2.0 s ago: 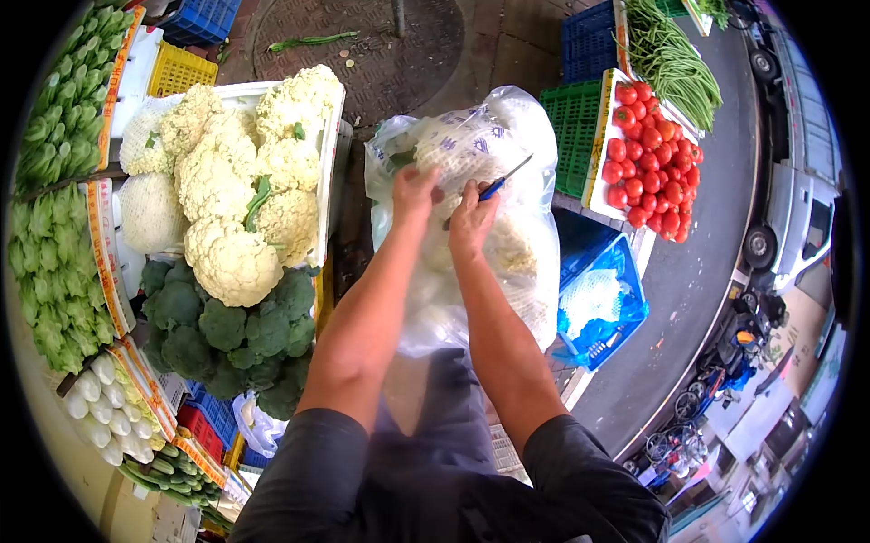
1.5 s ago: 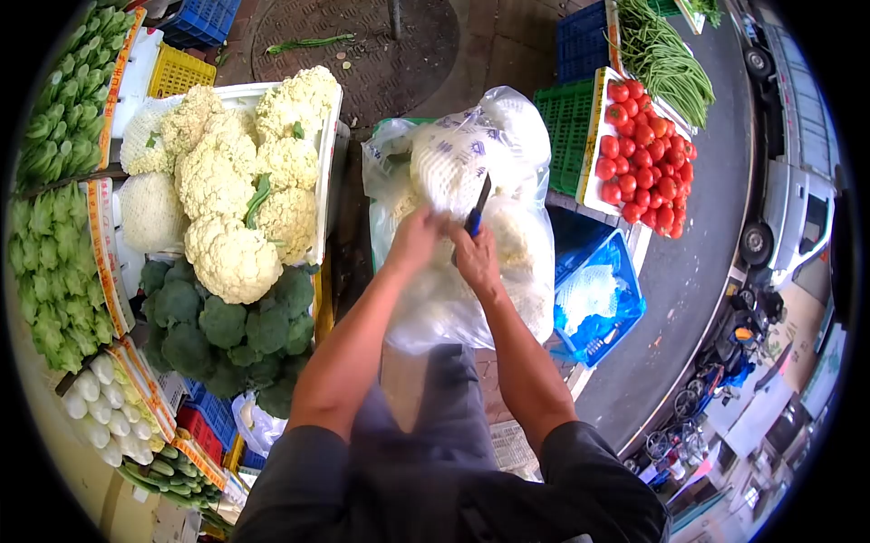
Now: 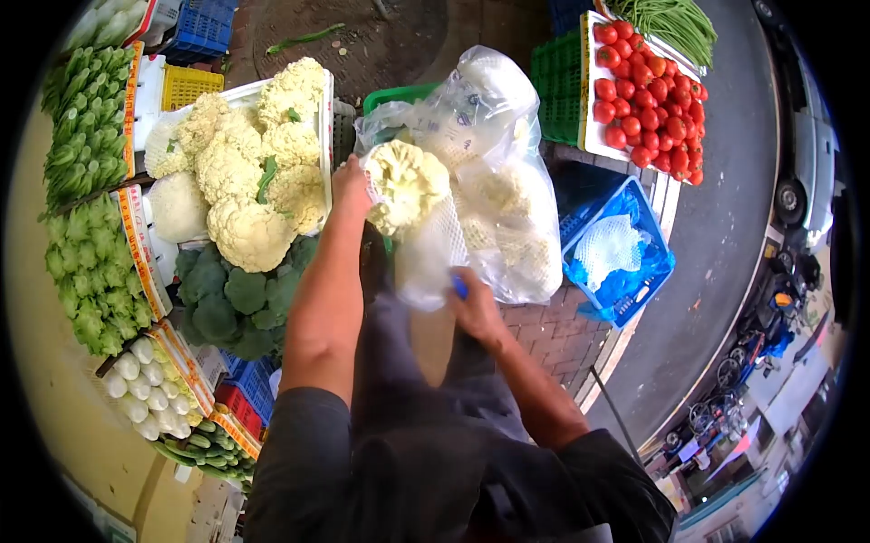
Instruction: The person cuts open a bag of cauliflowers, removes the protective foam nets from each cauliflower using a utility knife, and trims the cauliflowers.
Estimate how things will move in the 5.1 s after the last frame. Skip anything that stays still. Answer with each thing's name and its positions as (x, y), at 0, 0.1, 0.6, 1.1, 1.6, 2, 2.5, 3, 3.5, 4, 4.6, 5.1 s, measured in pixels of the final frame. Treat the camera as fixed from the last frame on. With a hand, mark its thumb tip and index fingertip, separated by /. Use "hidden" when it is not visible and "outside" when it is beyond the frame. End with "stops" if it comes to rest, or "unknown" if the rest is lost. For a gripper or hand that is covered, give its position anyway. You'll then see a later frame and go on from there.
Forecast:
blue-handled knife: (459, 286) (499, 289) (560, 252) (399, 202) (480, 248) (645, 357) (654, 433) (663, 407) (641, 391) (661, 370) (636, 370) (633, 372)
large cauliflower: (405, 185) (405, 190) (401, 186) (395, 177) (425, 245) (621, 328) (669, 409) (657, 384) (617, 387) (645, 375) (643, 356) (653, 366)
white foam net: (432, 251) (444, 254) (459, 230) (421, 186) (400, 156) (457, 162) (629, 171) (621, 246) stops
left hand: (350, 153)/(367, 160) (356, 157)/(366, 166) (359, 159)/(350, 166) (369, 167)/(367, 163) (397, 194)/(404, 199) (530, 195)/(526, 183) (687, 234)/(680, 227) (683, 333)/(665, 327) (653, 341)/(639, 345) (673, 346)/(663, 346) (663, 320)/(655, 326) (672, 335)/(664, 337)
right hand: (448, 289)/(454, 271) (483, 290)/(485, 280) (545, 241)/(551, 232) (385, 209)/(418, 175) (455, 272)/(466, 241) (632, 362)/(626, 332) (665, 431)/(661, 414) (659, 406)/(657, 390) (634, 399)/(631, 382) (657, 378)/(648, 371) (636, 374)/(636, 368) (633, 374)/(634, 370)

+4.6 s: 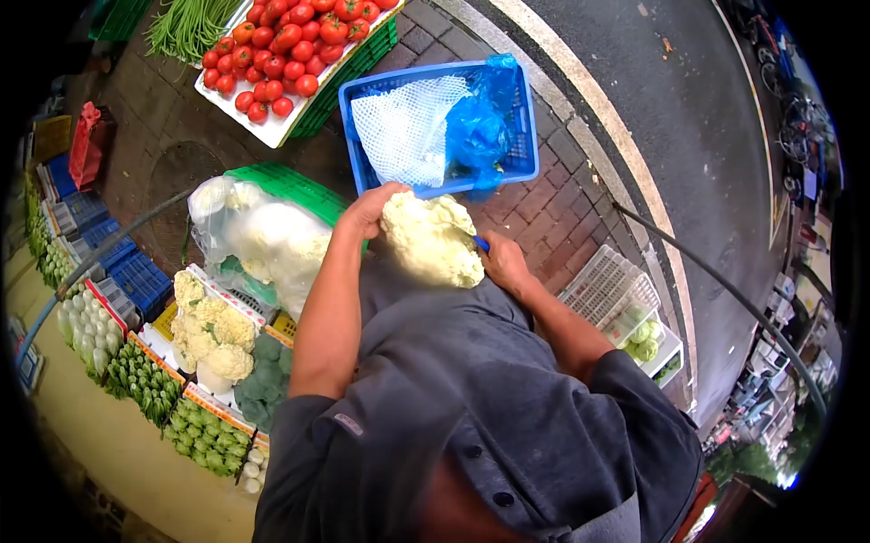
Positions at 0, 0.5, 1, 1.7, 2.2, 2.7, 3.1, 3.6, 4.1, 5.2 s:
blue-handled knife: (480, 243) (483, 245) (481, 249) (491, 230) (504, 188) (415, 254) (284, 310) (173, 384) (192, 373) (247, 280)
large cauliflower: (432, 239) (442, 243) (439, 249) (434, 246) (432, 255) (392, 293) (316, 314) (200, 394) (218, 385) (211, 381)
cauliflower stem piece: hidden hidden hidden (477, 220) (479, 151) hidden hidden hidden hidden hidden
left hand: (406, 186)/(416, 197) (422, 192)/(426, 199) (418, 202)/(421, 208) (408, 205)/(410, 210) (402, 228)/(407, 224) (337, 294)/(346, 288) (280, 334)/(286, 326) (198, 425)/(197, 406) (209, 409)/(217, 397) (252, 298)/(258, 295)
right hand: (479, 249)/(480, 239) (485, 248)/(484, 242) (480, 251)/(478, 243) (473, 238)/(477, 208) (490, 197)/(490, 197) (413, 270)/(414, 263) (278, 321)/(293, 317) (176, 393)/(182, 383) (194, 379)/(200, 373) (249, 292)/(252, 281)

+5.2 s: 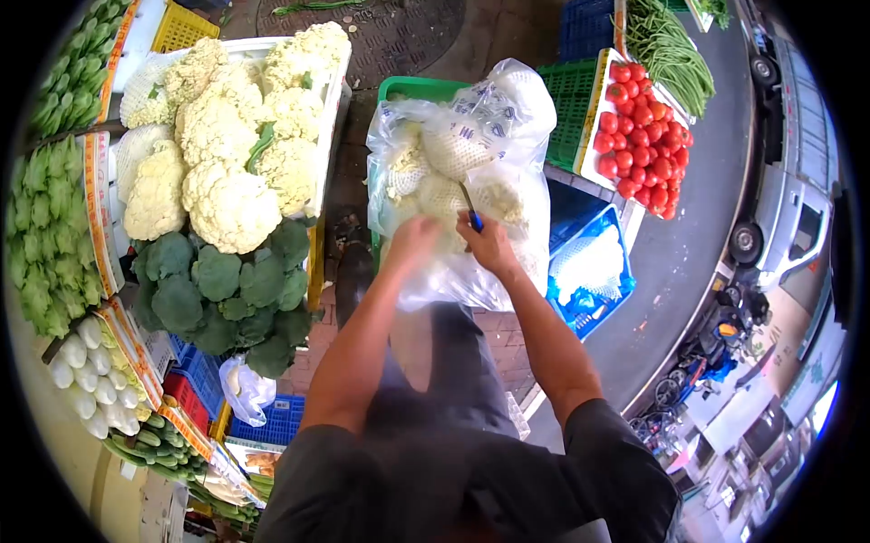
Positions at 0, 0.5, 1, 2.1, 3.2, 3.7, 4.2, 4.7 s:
blue-handled knife: (473, 214) (554, 193) (541, 213) (497, 250) (517, 235) (519, 269) (528, 273) (532, 279)
large clear plastic bag of cauliflowers: (462, 187) (469, 190) (468, 188) (466, 189) (478, 180) (482, 184) (484, 185) (474, 188)
small cauliflower: hidden hidden hidden hidden (524, 96) (522, 98) (521, 101) (506, 120)
white foam net: hidden hidden hidden hidden (527, 95) (523, 95) (522, 98) (507, 117)
left hand: (434, 224)/(429, 224) (501, 214)/(494, 205) (453, 146)/(436, 134) (464, 148)/(452, 146) (518, 130)/(519, 114) (527, 118)/(526, 102) (524, 124)/(522, 113) (503, 151)/(493, 132)
right hand: (461, 226)/(465, 216) (547, 196)/(561, 178) (515, 218)/(512, 214) (478, 259)/(475, 256) (498, 239)/(494, 231) (505, 273)/(499, 268) (515, 279)/(509, 275) (518, 286)/(514, 282)

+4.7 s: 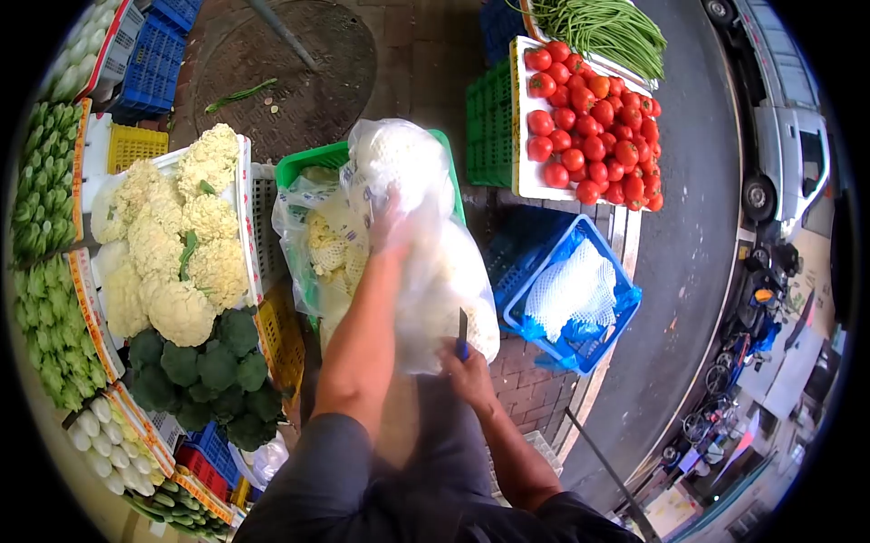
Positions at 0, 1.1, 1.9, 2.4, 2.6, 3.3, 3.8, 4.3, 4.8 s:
blue-handled knife: (462, 339) (437, 173) (349, 275) (360, 323) (367, 348) (349, 295) (384, 328) (360, 358) (394, 359)
small cauliflower: (401, 166) (361, 248) (304, 294) (304, 317) (320, 327) (328, 329) (330, 334) (311, 344) (302, 343)
white foam net: (401, 162) (370, 248) (328, 290) (329, 311) (343, 337) (366, 358) (363, 354) (336, 359) (352, 357)
left hand: (408, 200)/(398, 181) (352, 259)/(352, 250) (349, 329)/(335, 315) (285, 331)/(289, 330) (307, 291)/(311, 291) (334, 334)/(316, 321) (322, 341)/(322, 327) (318, 344)/(311, 323) (293, 328)/(293, 320)
right hand: (442, 352)/(443, 345) (416, 184)/(420, 189) (352, 292)/(358, 282) (354, 338)/(355, 332) (365, 361)/(362, 354) (349, 308)/(370, 307) (375, 343)/(382, 340) (335, 377)/(334, 371) (376, 380)/(379, 374)

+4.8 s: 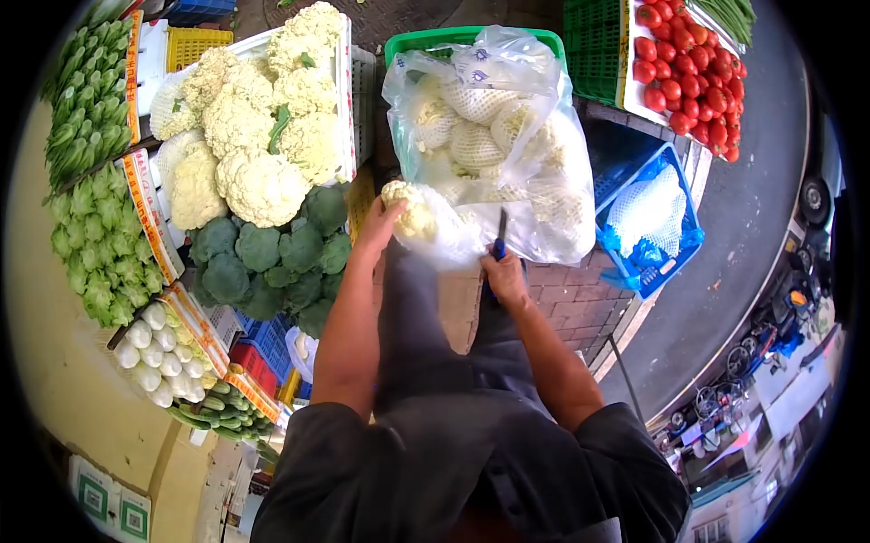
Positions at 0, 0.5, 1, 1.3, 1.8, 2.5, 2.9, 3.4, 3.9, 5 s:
blue-handled knife: (500, 240) (477, 270) (662, 305) (695, 334) (636, 305) (620, 298) (628, 298) (629, 301) (635, 295) (630, 290)
small cauliflower: (415, 214) (404, 216) (507, 280) (580, 289) (626, 268) (618, 278) (617, 283) (636, 284) (630, 279) (640, 280)
white foam net: (450, 238) (440, 248) (563, 254) (661, 275) (659, 255) stops
left hand: (405, 199)/(399, 193) (399, 210)/(398, 202) (506, 280)/(516, 245) (600, 292)/(595, 259) (650, 274)/(643, 250) (640, 277)/(633, 265) (639, 283)/(632, 265) (656, 292)/(653, 272) (649, 283)/(647, 265) (657, 289)/(658, 279)
right hand: (481, 259)/(482, 254) (471, 286)/(469, 277) (650, 313)/(648, 305) (687, 326)/(687, 323) (636, 308)/(645, 300) (624, 307)/(624, 303) (627, 310)/(626, 309) (630, 310)/(628, 312) (634, 309)/(633, 306) (628, 298)/(630, 298)

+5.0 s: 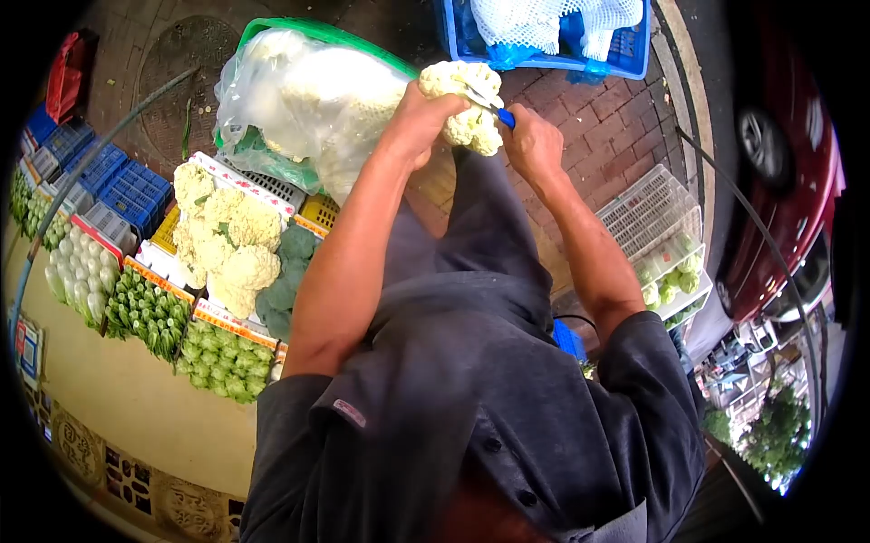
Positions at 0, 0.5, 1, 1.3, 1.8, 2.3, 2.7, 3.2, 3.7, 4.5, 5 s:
blue-handled knife: (498, 111) (488, 123) (492, 119) (592, 105) (364, 113) (263, 255) (314, 300) (309, 293) (353, 260) (429, 173) (441, 176)
small cauliflower: (462, 105) (459, 109) (452, 117) (436, 124) (302, 206) (219, 310) (230, 298) stops
left hand: (467, 102)/(472, 83) (457, 109)/(462, 85) (451, 120)/(442, 93) (430, 130)/(421, 96) (291, 217)/(281, 187) (214, 323)/(220, 310) (227, 312)/(245, 301) (238, 314)/(249, 305) (344, 285)/(349, 283) (266, 156)/(264, 155) (269, 124)/(272, 121)
right hand: (502, 123)/(510, 118) (501, 127)/(508, 126) (496, 123)/(506, 123) (576, 105)/(579, 99) (355, 131)/(364, 136) (272, 272)/(280, 264) (316, 316)/(329, 305) (314, 314)/(332, 306) (352, 263)/(357, 253) (415, 182)/(421, 189) (428, 185)/(434, 194)

